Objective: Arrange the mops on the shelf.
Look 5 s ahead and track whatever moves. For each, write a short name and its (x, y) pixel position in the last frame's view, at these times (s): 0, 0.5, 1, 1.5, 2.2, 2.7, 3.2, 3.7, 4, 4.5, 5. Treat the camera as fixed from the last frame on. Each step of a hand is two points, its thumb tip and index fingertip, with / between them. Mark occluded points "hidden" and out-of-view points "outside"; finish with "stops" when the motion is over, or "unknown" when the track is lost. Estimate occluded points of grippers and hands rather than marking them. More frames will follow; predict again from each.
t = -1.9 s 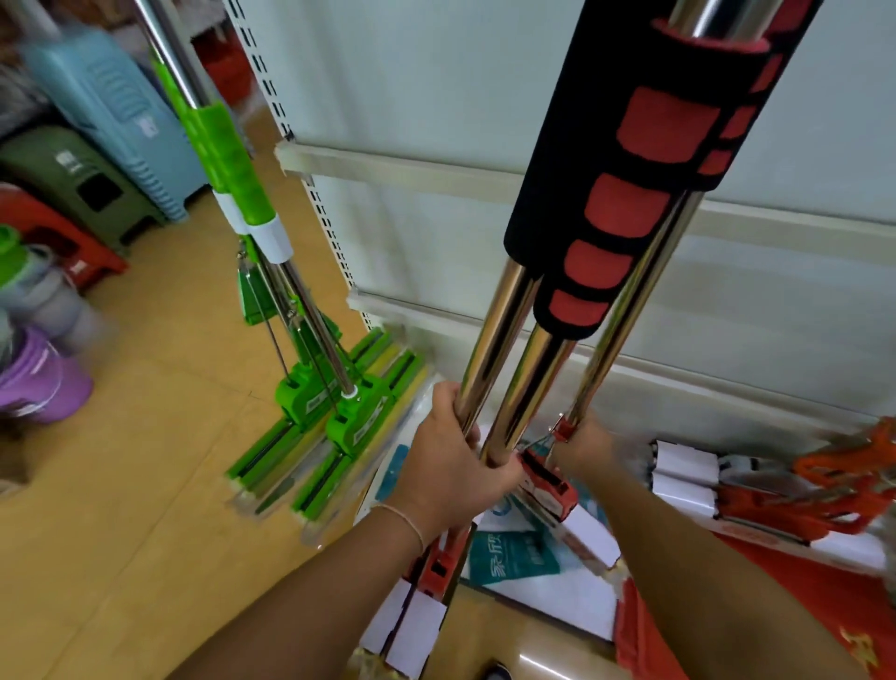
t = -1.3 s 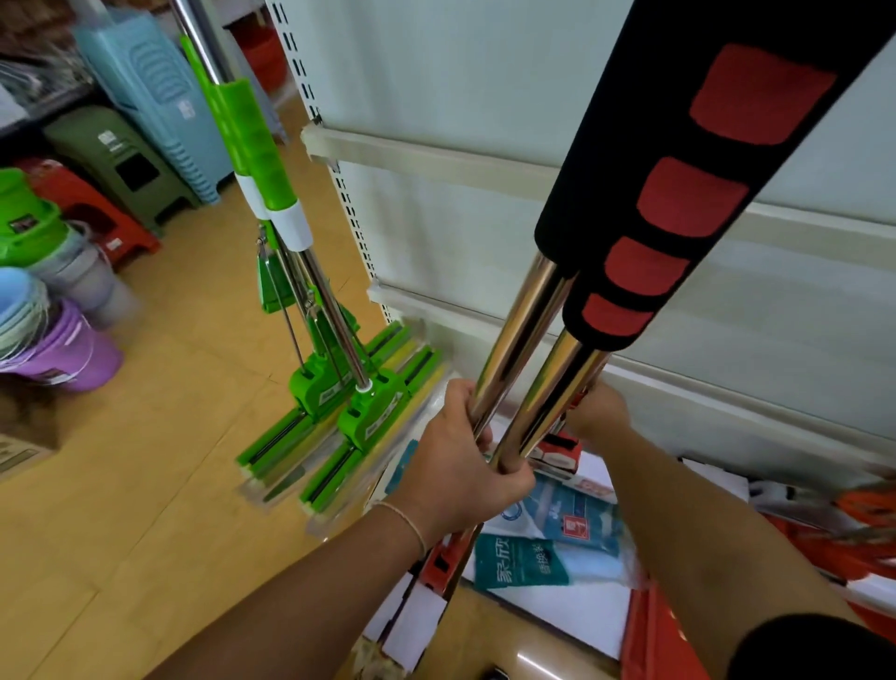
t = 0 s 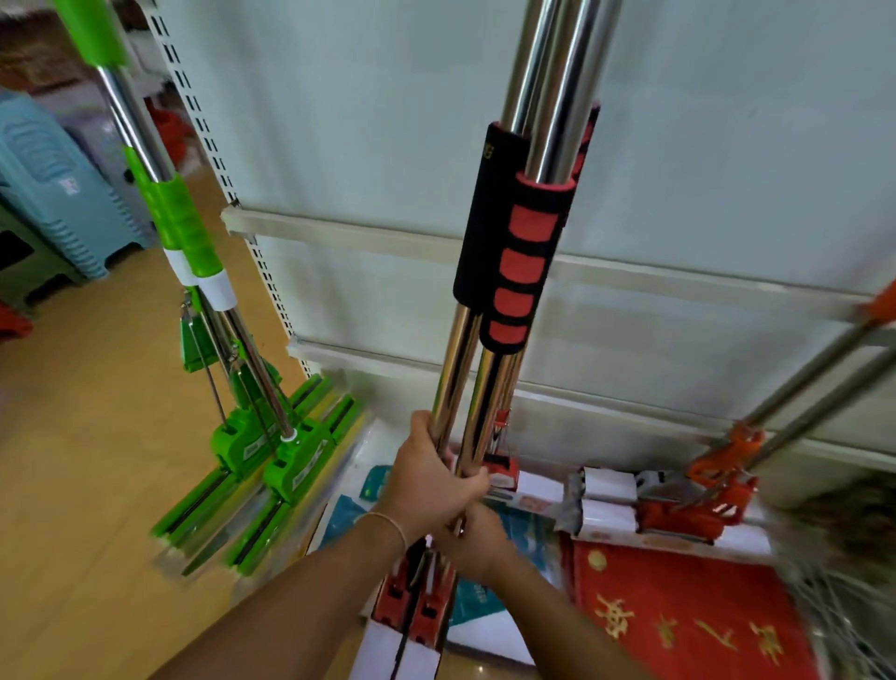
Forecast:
red sponge mop with black grip: (468, 322) (505, 341) (542, 332) (553, 326) (542, 295) (545, 284) stops
red sponge mop with black grip: (496, 365) (585, 396) (612, 427) (633, 421) (607, 433) (595, 430) (581, 418) (577, 417) (582, 408) (557, 374) (548, 351)
left hand: (489, 470)/(457, 430) (492, 467)/(499, 447) (518, 457)/(517, 428) (526, 460)/(517, 420) (528, 403)/(509, 388) (538, 386)/(519, 376) (522, 400)/(513, 359) (525, 514)/(544, 496) (513, 524)/(535, 508) (530, 472)/(527, 467) (546, 438)/(532, 413)
right hand: (431, 521)/(431, 505) (488, 551)/(497, 554) (540, 589)/(536, 591) (583, 590)/(585, 602) (570, 594)/(579, 600) (544, 579)/(543, 585) (525, 576)/(531, 589) (495, 571)/(497, 585) (486, 574)/(471, 576) (481, 496)/(485, 502) (514, 459)/(516, 443)

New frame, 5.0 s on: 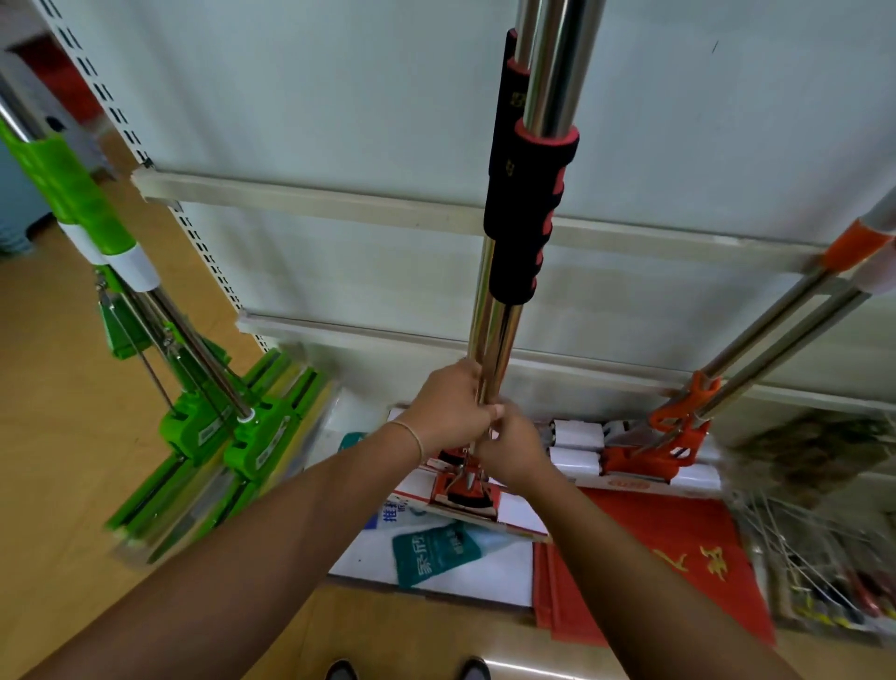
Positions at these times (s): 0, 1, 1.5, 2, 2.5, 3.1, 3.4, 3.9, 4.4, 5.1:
red sponge mop with black grip: (493, 175) (505, 121) (505, 107) (504, 113) (505, 102) (504, 102) (504, 100) (487, 194) stops
red sponge mop with black grip: (491, 250) (497, 217) (499, 185) (504, 170) (495, 198) (499, 190) (501, 186) (487, 223) stops
red sponge mop with black grip: (505, 317) (511, 263) (515, 220) (517, 196) (507, 224) (514, 219) (513, 219) (499, 256) stops
left hand: (504, 407)/(490, 381) (513, 286)/(496, 197) (541, 172)/(533, 116) (538, 217)/(513, 134) (548, 214)/(559, 160) (536, 192)/(543, 169) (510, 178)/(538, 171) (506, 357)/(463, 259) (453, 372)/(430, 298) (186, 386)/(165, 291)

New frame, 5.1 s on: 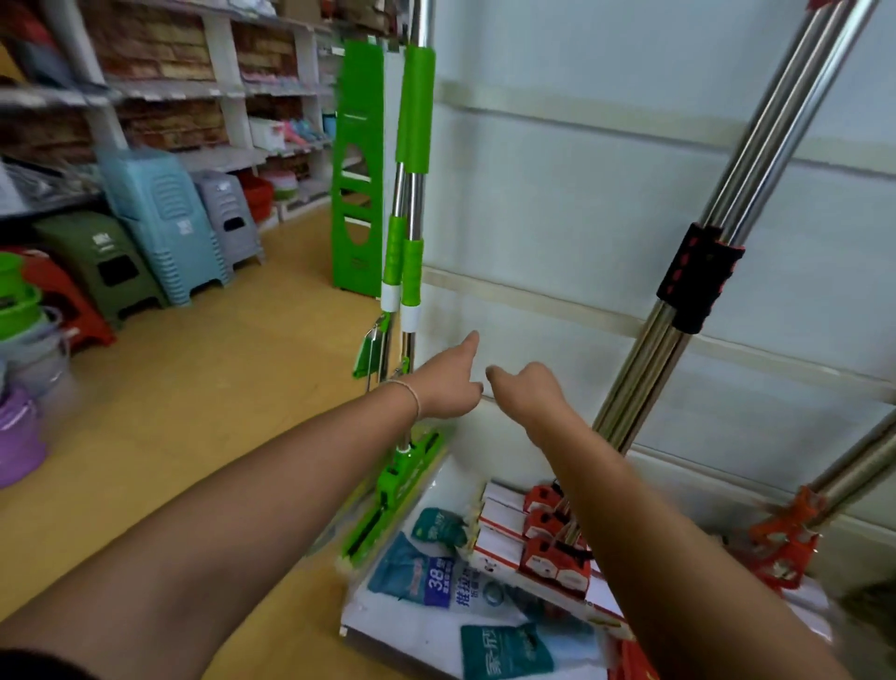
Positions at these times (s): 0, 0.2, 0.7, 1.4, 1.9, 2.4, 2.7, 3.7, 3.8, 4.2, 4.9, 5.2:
green sponge mop: (391, 296) (391, 296) (391, 296) (391, 296) (386, 295) (386, 295) (391, 299) (374, 356) (371, 356) (373, 350) (406, 299) (412, 289)
green sponge mop: (409, 318) (409, 318) (409, 318) (411, 315) (403, 338) (375, 347) (366, 335) (354, 349) (351, 350) (330, 350) (328, 343) (351, 338)
left hand: (481, 383)/(471, 328) (435, 376)/(424, 319) (370, 349)/(362, 295) (391, 332)/(389, 315) (393, 363)/(404, 354) (380, 348)/(375, 380) (371, 338)/(361, 375) (355, 352)/(353, 394) (352, 351)/(348, 397) (329, 352)/(326, 408) (323, 344)/(322, 392) (353, 330)/(353, 379)
right hand: (493, 368)/(510, 388) (445, 356)/(462, 378) (373, 322)/(379, 338) (397, 307)/(410, 310) (384, 320)/(400, 333) (402, 316)/(383, 342) (363, 336)/(390, 341) (384, 350)/(401, 352) (381, 351)/(400, 356) (394, 353)/(397, 357) (406, 359)/(404, 354) (423, 354)/(415, 342)

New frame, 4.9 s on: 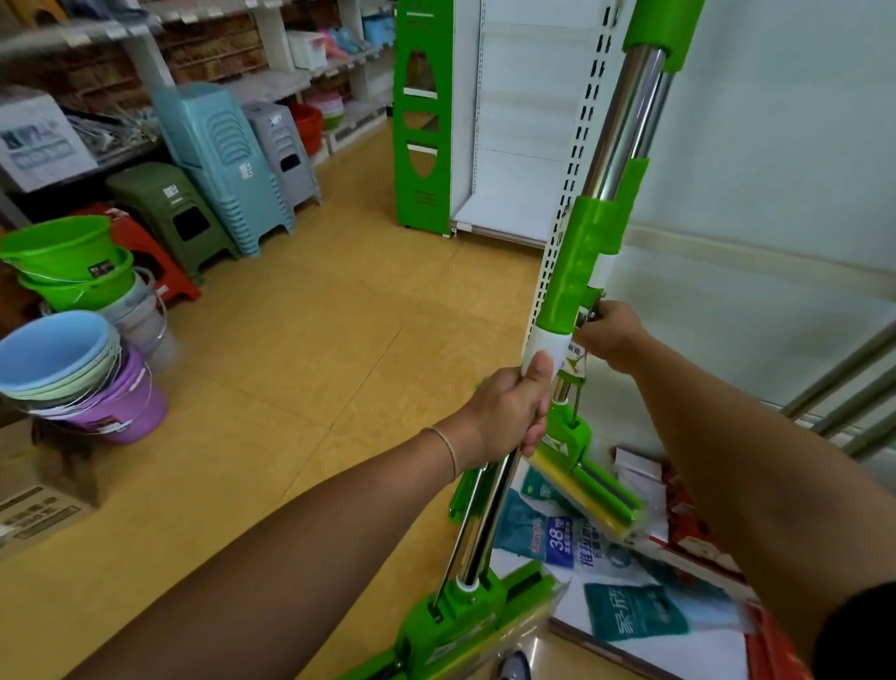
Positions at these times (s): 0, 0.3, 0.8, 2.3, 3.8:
green sponge mop: (602, 271) (598, 253) (596, 238) (587, 215) (587, 215)
green sponge mop: (546, 349) (560, 335) (558, 313) (577, 311) (577, 315)
left hand: (549, 355)/(542, 413) (578, 331)/(560, 386) (576, 305)/(563, 357) (596, 294)/(580, 339) (604, 322)/(571, 340)
right hand: (575, 338)/(571, 331) (588, 329)/(573, 313) (578, 308)/(566, 292) (545, 401)/(546, 383) (549, 404)/(544, 394)

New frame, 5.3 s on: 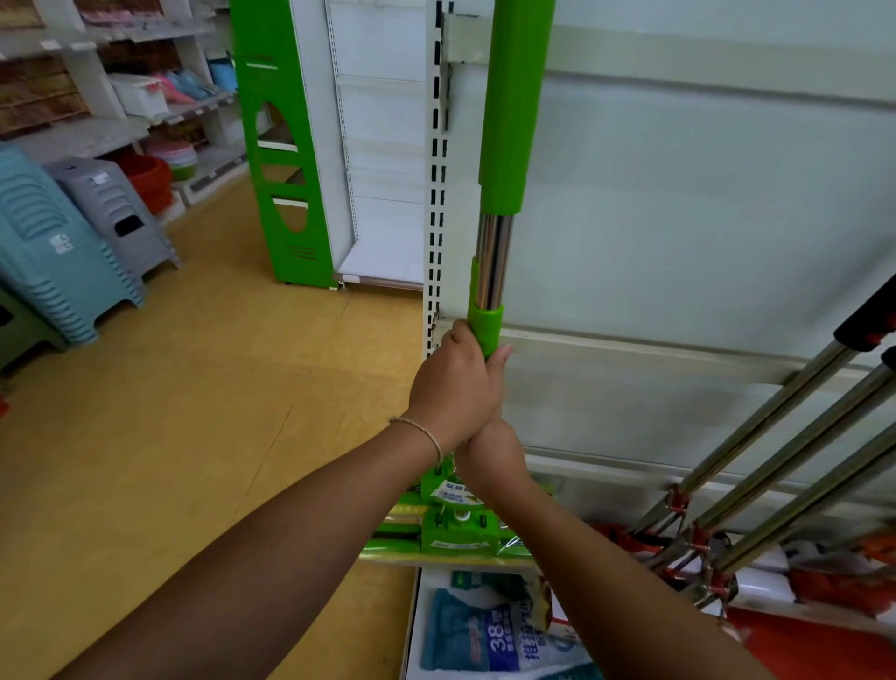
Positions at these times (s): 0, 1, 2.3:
green sponge mop: (472, 301) (475, 340) (472, 352)
left hand: (506, 342)/(468, 332) (514, 298)/(471, 254) (514, 298)/(476, 265)
right hand: (470, 423)/(471, 428) (462, 350)/(456, 321) (475, 367)/(503, 301)

